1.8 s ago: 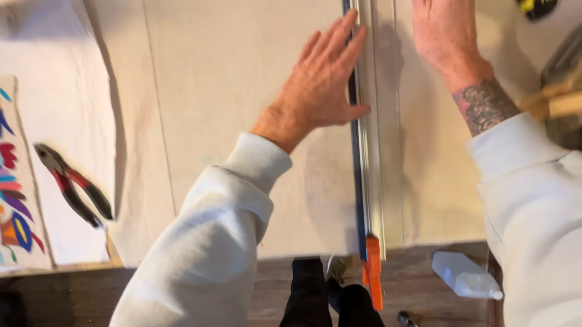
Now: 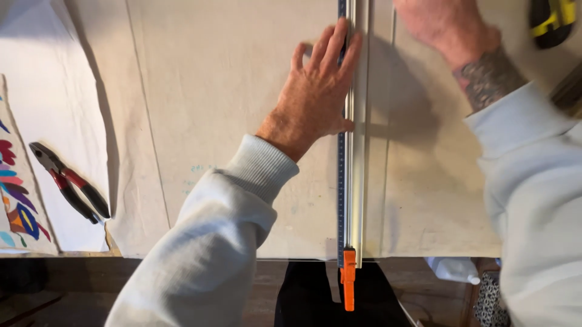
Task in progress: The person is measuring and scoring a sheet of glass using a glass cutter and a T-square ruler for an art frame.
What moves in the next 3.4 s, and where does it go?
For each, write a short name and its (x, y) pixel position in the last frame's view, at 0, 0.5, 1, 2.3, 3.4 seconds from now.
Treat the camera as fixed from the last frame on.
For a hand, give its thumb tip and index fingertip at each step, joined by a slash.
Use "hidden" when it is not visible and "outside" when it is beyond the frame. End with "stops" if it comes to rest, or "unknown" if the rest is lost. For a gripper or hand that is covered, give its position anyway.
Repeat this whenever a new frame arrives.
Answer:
glass cutter with brass cap: hidden outside outside outside (396, 289)
left hand: (351, 131)/(355, 31) (354, 131)/(360, 19) (356, 127)/(363, 13) (355, 129)/(366, 15) (356, 122)/(348, 72)
right hand: (401, 16)/(413, 10) outside outside outside (381, 273)/(382, 252)

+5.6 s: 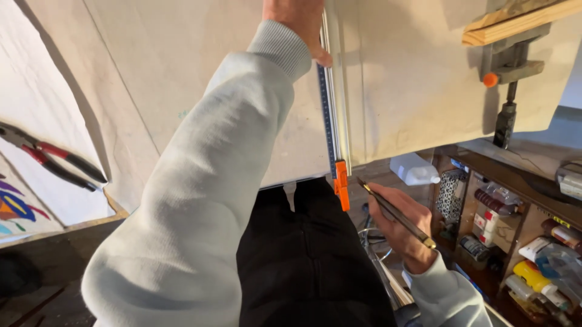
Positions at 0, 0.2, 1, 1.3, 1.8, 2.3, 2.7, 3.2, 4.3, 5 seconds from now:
glass cutter with brass cap: (397, 214) (392, 208) (378, 180) (375, 94) outside outside outside outside outside (370, 146)
right hand: (372, 198)/(376, 186) (372, 192)/(375, 177) (361, 167)/(363, 153) (354, 88)/(355, 74) outside outside outside outside outside (353, 136)/(352, 119)

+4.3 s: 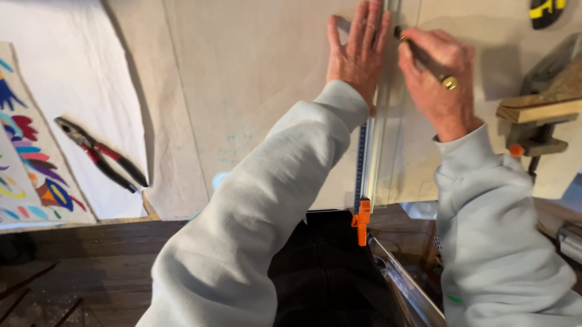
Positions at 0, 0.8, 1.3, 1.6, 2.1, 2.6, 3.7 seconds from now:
glass cutter with brass cap: (426, 60) (406, 209) (416, 282) (456, 178) (461, 132) stops
orange spring clamp: (362, 222) (362, 222) (362, 222) (362, 222) (362, 222) (352, 218) (480, 181)
right hand: (409, 47)/(409, 39) (387, 189)/(389, 174) (395, 275)/(396, 257) (429, 189)/(441, 200) (441, 161)/(456, 177) (335, 227)/(344, 220) (377, 218)/(383, 218)

